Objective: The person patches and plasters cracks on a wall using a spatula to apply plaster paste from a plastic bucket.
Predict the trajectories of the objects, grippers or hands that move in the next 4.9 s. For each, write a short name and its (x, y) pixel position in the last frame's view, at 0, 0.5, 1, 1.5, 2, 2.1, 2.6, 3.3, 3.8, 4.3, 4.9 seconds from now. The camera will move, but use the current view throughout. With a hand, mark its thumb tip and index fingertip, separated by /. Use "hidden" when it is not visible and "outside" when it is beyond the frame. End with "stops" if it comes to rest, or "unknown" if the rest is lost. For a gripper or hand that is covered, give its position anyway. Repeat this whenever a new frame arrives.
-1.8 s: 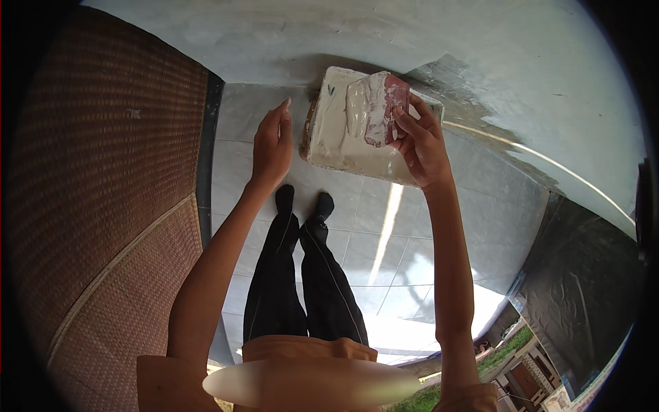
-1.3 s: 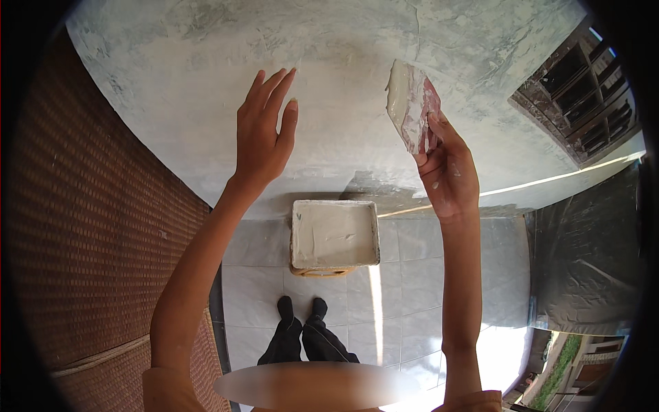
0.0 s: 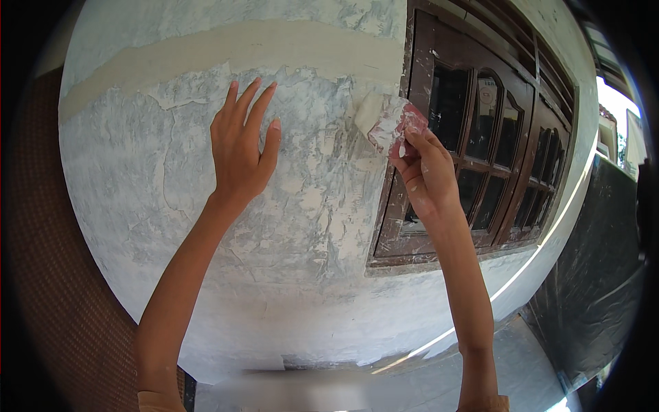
red plastic plaster spatula: (392, 124) (347, 95) (338, 110) (383, 93) (370, 81) (395, 83) (371, 83) (399, 92) (385, 91) (371, 82) (414, 94)
left hand: (273, 123)/(273, 89) (278, 94)/(281, 64) (279, 94)/(283, 63) (281, 96)/(286, 68) (280, 96)/(284, 67) (280, 96)/(283, 67) (283, 97)/(287, 70) (280, 97)/(282, 70) (275, 96)/(277, 69) (276, 100)/(279, 71) (281, 100)/(285, 72)
right hand: (411, 131)/(408, 121) (360, 121)/(343, 100) (338, 144)/(320, 125) (402, 89)/(409, 72) (394, 74)/(403, 62) (406, 78)/(414, 67) (389, 80)/(397, 66) (416, 89)/(422, 77) (408, 89)/(414, 78) (387, 79)/(395, 67) (433, 93)/(436, 82)

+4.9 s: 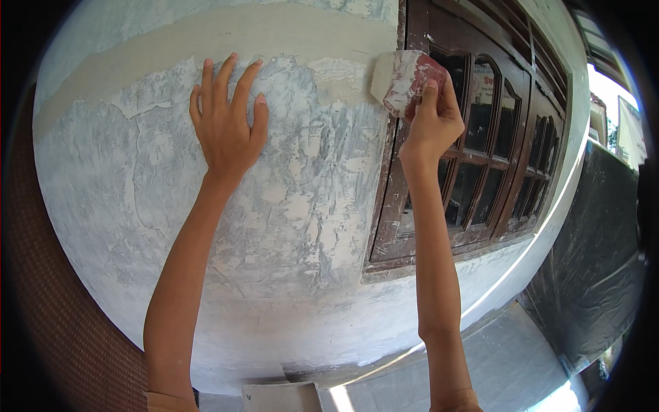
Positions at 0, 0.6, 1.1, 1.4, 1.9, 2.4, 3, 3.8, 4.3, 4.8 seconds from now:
red plastic plaster spatula: (408, 83) (361, 87) (391, 100) (383, 88) (359, 74) (388, 76) (421, 76) (413, 78) (425, 88) (430, 86)
right hand: (431, 82)/(433, 70) (384, 82)/(393, 70) (413, 98)/(420, 86) (407, 84)/(416, 71) (393, 71)/(400, 58) (410, 71)/(417, 61) (441, 73)/(445, 62) (432, 73)/(438, 63) (443, 84)/(448, 73) (450, 86)/(454, 75)

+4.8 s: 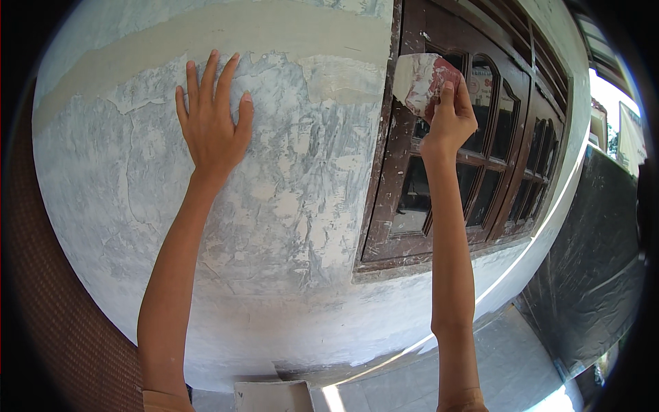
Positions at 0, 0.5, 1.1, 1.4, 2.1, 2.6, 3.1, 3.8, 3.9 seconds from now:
red plastic plaster spatula: (425, 84) (398, 70) (419, 73) (421, 80) (332, 58) (350, 67) (358, 75) (417, 74) (403, 71)
right hand: (446, 85)/(450, 74) (424, 69)/(427, 56) (439, 68)/(441, 57) (441, 77)/(447, 67) (366, 52)/(376, 40) (376, 61)/(384, 48) (393, 71)/(401, 59) (439, 74)/(443, 63) (427, 68)/(432, 58)

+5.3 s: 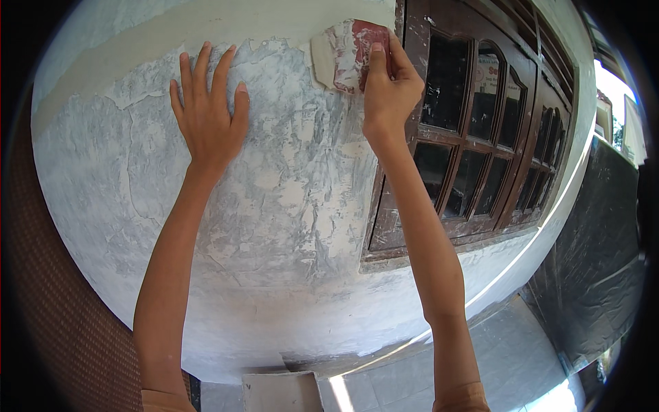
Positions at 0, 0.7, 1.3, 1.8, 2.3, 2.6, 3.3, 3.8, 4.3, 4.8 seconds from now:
red plastic plaster spatula: (350, 56) (416, 72) (441, 72) (429, 76) (432, 84) (402, 69) (427, 71) (421, 71) (416, 82) (326, 189)
right hand: (379, 51)/(388, 39) (436, 69)/(444, 58) (458, 71)/(462, 62) (446, 74)/(451, 63) (451, 81)/(455, 70) (426, 68)/(431, 56) (445, 68)/(448, 58) (441, 68)/(445, 58) (438, 78)/(442, 66) (345, 179)/(358, 161)

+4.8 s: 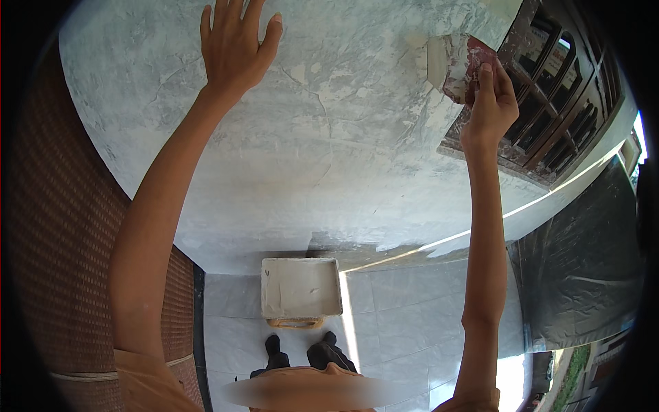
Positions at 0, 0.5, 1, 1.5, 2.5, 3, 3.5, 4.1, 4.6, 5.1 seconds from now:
red plastic plaster spatula: (460, 68) (332, 227) (291, 304) (272, 311) (274, 308) (290, 278) (326, 196) (451, 63) (504, 14) outside
left hand: (271, 23)/outside (228, 206)/(217, 183) (252, 298)/(246, 289) (264, 312)/(264, 312) (265, 312)/(266, 314) (245, 286)/(242, 279) (244, 195)/(240, 170) (293, 15)/outside outside outside
right hand: (486, 67)/(489, 61) (341, 221)/(344, 214) (295, 301)/(295, 295) (276, 309)/(273, 305) (278, 302)/(274, 297) (297, 273)/(296, 269) (344, 200)/(336, 195) (478, 85)/(459, 71) (516, 24)/(507, 16) outside

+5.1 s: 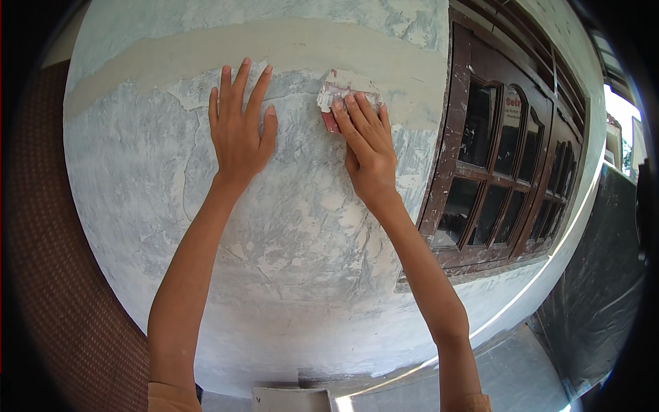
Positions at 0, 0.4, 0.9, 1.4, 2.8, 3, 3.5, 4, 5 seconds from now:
red plastic plaster spatula: (347, 99) (343, 103) (348, 169) (395, 87) (392, 97) (405, 107) (428, 117) (375, 92) (424, 98)
right hand: (352, 138)/(333, 107) (344, 140)/(326, 115) (356, 190)/(343, 168) (418, 80)/(430, 69) (417, 93)/(430, 79) (423, 101)/(435, 87) (442, 109)/(453, 95) (401, 84)/(412, 71) (442, 91)/(452, 80)

